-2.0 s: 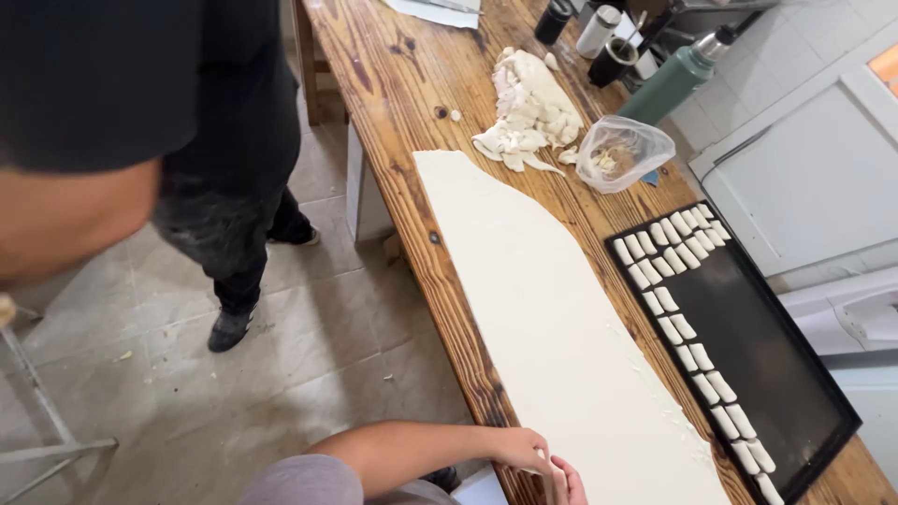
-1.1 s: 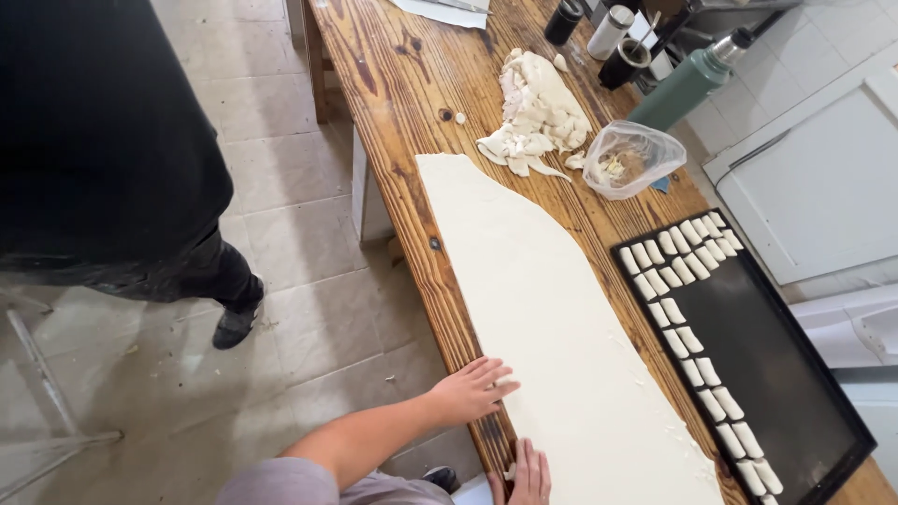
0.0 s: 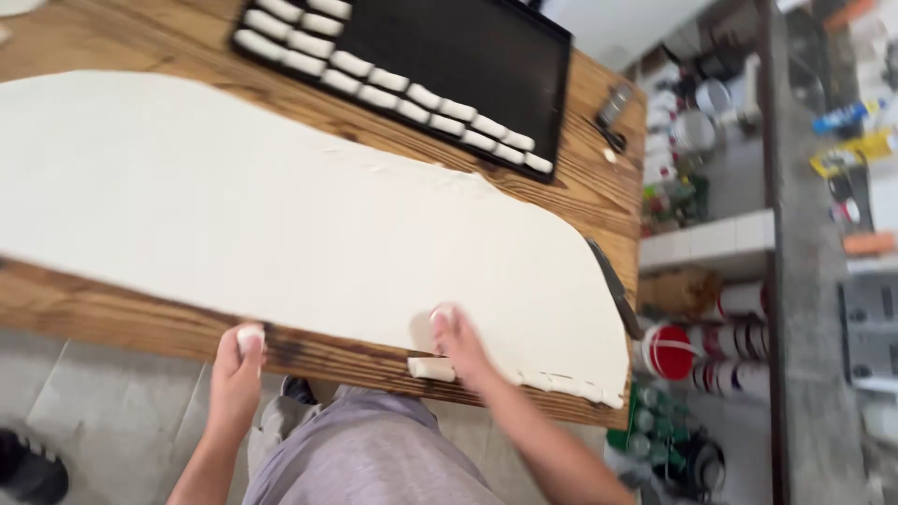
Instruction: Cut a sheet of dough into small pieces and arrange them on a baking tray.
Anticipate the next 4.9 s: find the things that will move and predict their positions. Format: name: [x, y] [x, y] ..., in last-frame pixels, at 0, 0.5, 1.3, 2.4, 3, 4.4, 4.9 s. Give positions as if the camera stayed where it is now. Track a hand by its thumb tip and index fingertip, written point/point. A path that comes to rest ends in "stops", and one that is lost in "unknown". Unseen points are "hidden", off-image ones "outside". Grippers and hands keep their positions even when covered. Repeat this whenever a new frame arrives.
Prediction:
small dough roll: [442, 317] [546, 145] [544, 152] stops
small dough roll: [250, 338] [270, 373] [245, 336] hidden [131, 317] [353, 48] [353, 48]
small dough roll: [432, 369] [432, 369] [432, 369] [329, 375] [361, 368] [391, 62] [391, 62]
left hand: [253, 338]/[259, 334] [269, 359]/[273, 359] [261, 338]/[252, 329] [132, 339]/[132, 299] [128, 319]/[140, 324] [224, 206]/[236, 186] [283, 327]/[296, 318]
right hand: [440, 315]/[434, 321] [545, 149]/[547, 137] [493, 237]/[493, 217] [314, 384]/[320, 345] [357, 363]/[355, 355] [367, 281]/[372, 254] [442, 386]/[459, 358]

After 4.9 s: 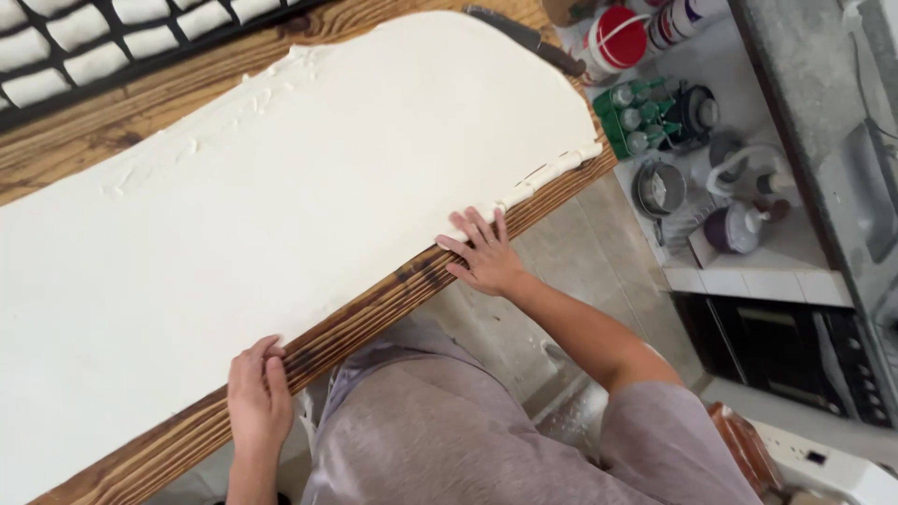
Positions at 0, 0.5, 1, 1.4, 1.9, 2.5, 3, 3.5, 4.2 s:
small dough roll: [456, 238] [407, 260] [403, 291] [408, 305] [375, 297] [335, 286] outside outside hidden
small dough roll: [491, 212] [486, 212] [481, 212] [460, 259] [451, 236] [442, 210] outside outside hidden
left hand: [273, 359]/[277, 340] [428, 276]/[400, 251] [409, 300]/[403, 282] [414, 304]/[406, 288] [402, 278]/[358, 261] [338, 284]/[342, 284] outside outside [530, 208]/[539, 190]
right hand: [444, 266]/[437, 235] [440, 259]/[423, 235] [488, 224]/[481, 208] [469, 283]/[450, 251] [452, 262]/[430, 232] [445, 214]/[432, 210] outside outside [553, 206]/[544, 188]

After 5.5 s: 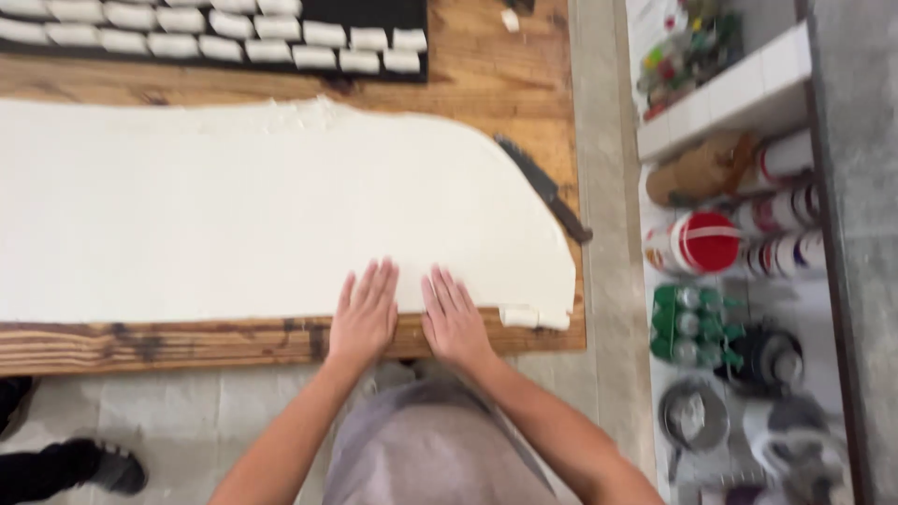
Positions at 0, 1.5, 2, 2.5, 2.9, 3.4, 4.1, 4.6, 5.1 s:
small dough roll: [554, 320] [554, 320] [554, 320] [554, 316] [568, 335] [560, 324] [404, 11] [405, 27] [411, 25]
left hand: [393, 302]/[397, 268] [329, 2]/outside [354, 253]/[364, 242] [527, 338]/[544, 321] [506, 331]/[517, 308] [399, 215]/[401, 191] [337, 215]/[347, 198] [286, 207]/[296, 191] [254, 267]/[261, 248]
right hand: [424, 314]/[422, 279] [376, 3]/outside [508, 354]/[524, 343] [553, 315]/[559, 304] [564, 330]/[570, 318] [564, 320]/[583, 300] [391, 9]/outside [395, 26]/[393, 11] [400, 85]/[403, 62]

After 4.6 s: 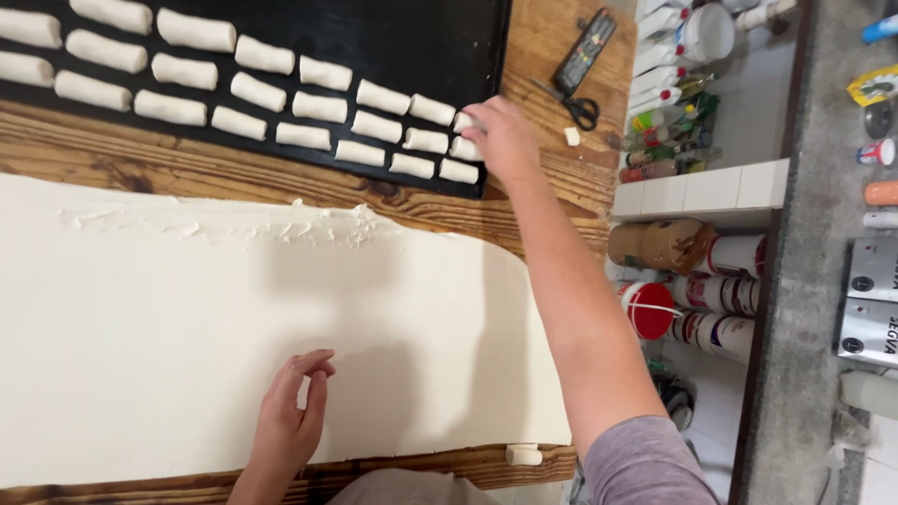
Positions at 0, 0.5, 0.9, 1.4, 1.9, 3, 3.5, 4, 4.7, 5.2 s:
large dough sheet: [224, 337] [224, 337] [224, 337] [224, 337] [224, 337] [224, 337] [224, 337] [224, 337] [180, 304] [213, 317]
small dough roll: [523, 454] [523, 454] [519, 453] [485, 462] hidden outside outside stops
left hand: [318, 378]/[331, 354] [282, 484]/[290, 452] outside outside outside outside outside outside outside outside
right hand: [463, 131]/[464, 112] [476, 241]/[481, 210] [509, 477]/[521, 452] [469, 495]/[491, 452] [461, 478]/[487, 461] outside outside outside outside outside

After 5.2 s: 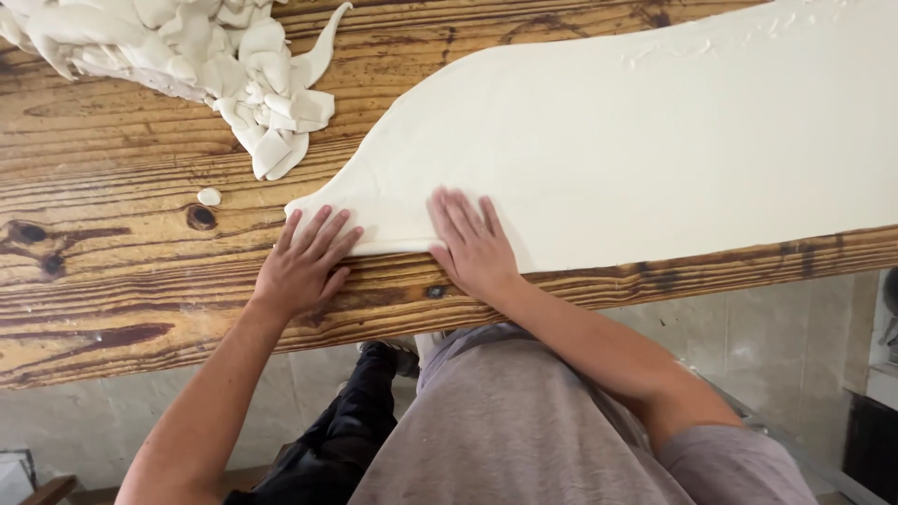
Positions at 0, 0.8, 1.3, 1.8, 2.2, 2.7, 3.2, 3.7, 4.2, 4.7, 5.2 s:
large dough sheet: [659, 147] [686, 141] [679, 132] [658, 147] [628, 135] [695, 116] [764, 125] [723, 121] [822, 101] [833, 111] [785, 124]
left hand: [353, 268]/[364, 229] [499, 288]/[519, 251] [577, 268]/[596, 229] [648, 272]/[665, 230] [691, 268]/[711, 221] [745, 255]/[785, 210] [818, 241]/[853, 198] [879, 226]/[892, 179] outside outside outside
right hand: [427, 250]/[431, 203] [529, 273]/[532, 233] [606, 238]/[621, 195] [720, 193]/[739, 149] [768, 189]/[797, 145] [761, 245]/[776, 200] [883, 197]/[889, 146] outside outside outside outside

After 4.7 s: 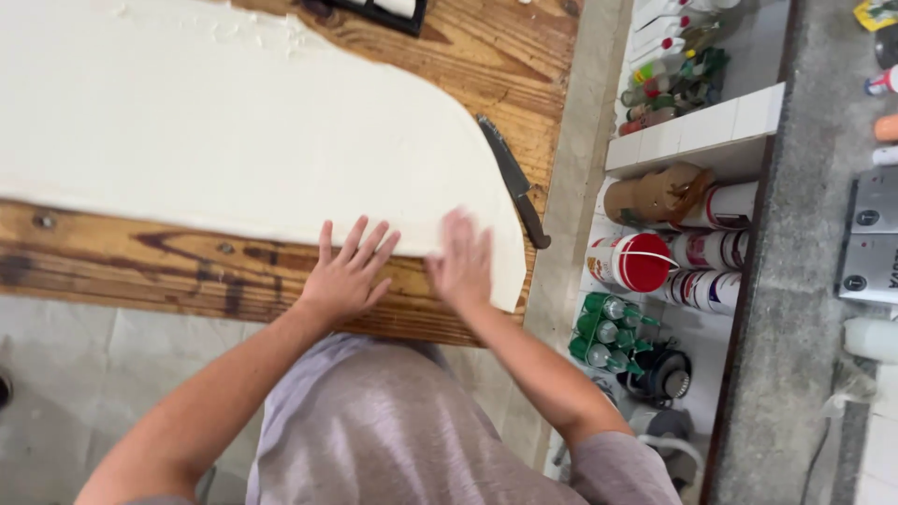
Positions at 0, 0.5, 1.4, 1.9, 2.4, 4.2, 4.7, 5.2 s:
large dough sheet: [224, 133] [223, 146] [242, 150] [295, 108] stops
kitchen knife: [514, 180] [514, 180] [514, 180] [514, 172] hidden outside [369, 246] [546, 293]
left hand: [389, 282]/[398, 237] [443, 296]/[456, 257] [402, 272]/[408, 235] outside outside unknown
right hand: [424, 253]/[445, 215] [485, 248]/[509, 215] [495, 270]/[506, 240] [523, 206]/[526, 179] unknown

